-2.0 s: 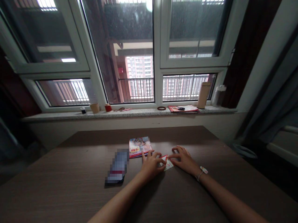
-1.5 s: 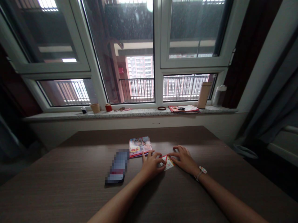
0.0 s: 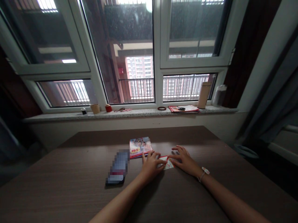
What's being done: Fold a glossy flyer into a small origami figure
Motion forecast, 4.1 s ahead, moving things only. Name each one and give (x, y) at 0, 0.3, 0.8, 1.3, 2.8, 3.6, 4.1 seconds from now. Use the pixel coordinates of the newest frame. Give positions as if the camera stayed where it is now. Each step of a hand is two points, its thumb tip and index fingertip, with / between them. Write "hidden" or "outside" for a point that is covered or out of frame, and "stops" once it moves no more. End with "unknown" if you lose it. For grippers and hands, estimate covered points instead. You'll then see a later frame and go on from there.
small folded flyer paper: (167, 163) (166, 162) (166, 162) (166, 161) (167, 162) (170, 158) (171, 152)
left hand: (164, 166)/(167, 163) (164, 164)/(164, 161) (164, 164)/(164, 162) (164, 165)/(164, 161) (162, 165)/(162, 157) (163, 165)/(161, 149) (163, 164)/(161, 149)
right hand: (171, 161)/(168, 156) (171, 161)/(168, 156) (171, 162)/(167, 157) (171, 161)/(168, 155) (172, 160)/(171, 155) (175, 155)/(175, 156) (177, 153)/(176, 153)

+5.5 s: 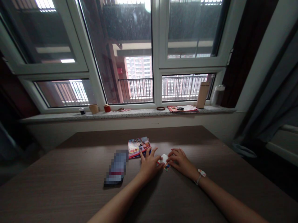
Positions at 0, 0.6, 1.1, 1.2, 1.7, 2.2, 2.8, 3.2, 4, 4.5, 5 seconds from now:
right hand: (168, 163)/(167, 163) (168, 162)/(165, 154) (168, 162)/(164, 153) (168, 162)/(164, 154) (169, 162)/(171, 161) (169, 159)/(174, 161) (169, 161)/(166, 157) (170, 160)/(167, 159) (168, 158)/(168, 158) stops

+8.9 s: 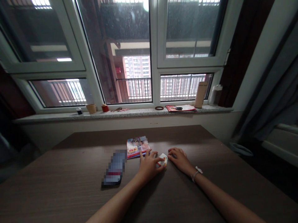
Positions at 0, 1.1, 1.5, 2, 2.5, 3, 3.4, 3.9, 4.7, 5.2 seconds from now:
right hand: (169, 156)/(168, 157) (169, 155)/(167, 155) (167, 159)/(167, 158) (167, 162)/(168, 159) (165, 166)/(168, 159) (166, 168)/(168, 159) (166, 164)/(168, 159) (166, 169)/(167, 159) (168, 159)/(169, 158) (169, 155)/(167, 156)

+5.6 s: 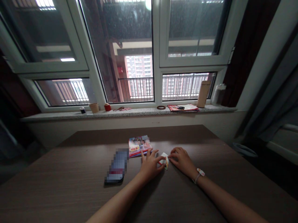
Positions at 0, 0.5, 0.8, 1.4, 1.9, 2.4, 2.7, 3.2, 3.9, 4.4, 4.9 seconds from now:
left hand: (165, 165)/(165, 159) (165, 165)/(165, 158) (165, 165)/(165, 158) (165, 166)/(166, 159) (165, 165)/(165, 159) (164, 165)/(165, 158) (165, 165)/(165, 159) (162, 162)/(162, 157) (163, 163)/(163, 155) (163, 162)/(162, 153) (162, 162)/(164, 155)
right hand: (170, 159)/(168, 158) (169, 159)/(168, 157) (170, 159)/(167, 156) (170, 159)/(165, 152) (171, 158)/(164, 152) (170, 160)/(165, 154) (168, 160)/(165, 152) (167, 161)/(165, 154) stops

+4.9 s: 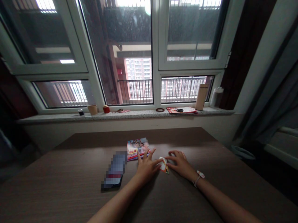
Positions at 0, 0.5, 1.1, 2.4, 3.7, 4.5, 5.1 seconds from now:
left hand: (161, 165)/(163, 159) (161, 165)/(162, 158) (161, 165)/(162, 159) (161, 165)/(161, 157) (161, 169)/(160, 162) (162, 165)/(160, 166) (162, 165)/(161, 166)
right hand: (167, 164)/(165, 159) (167, 164)/(165, 161) (167, 165)/(163, 158) (167, 162)/(166, 162) (170, 165)/(164, 164) (167, 166)/(167, 167) (168, 163)/(165, 164)

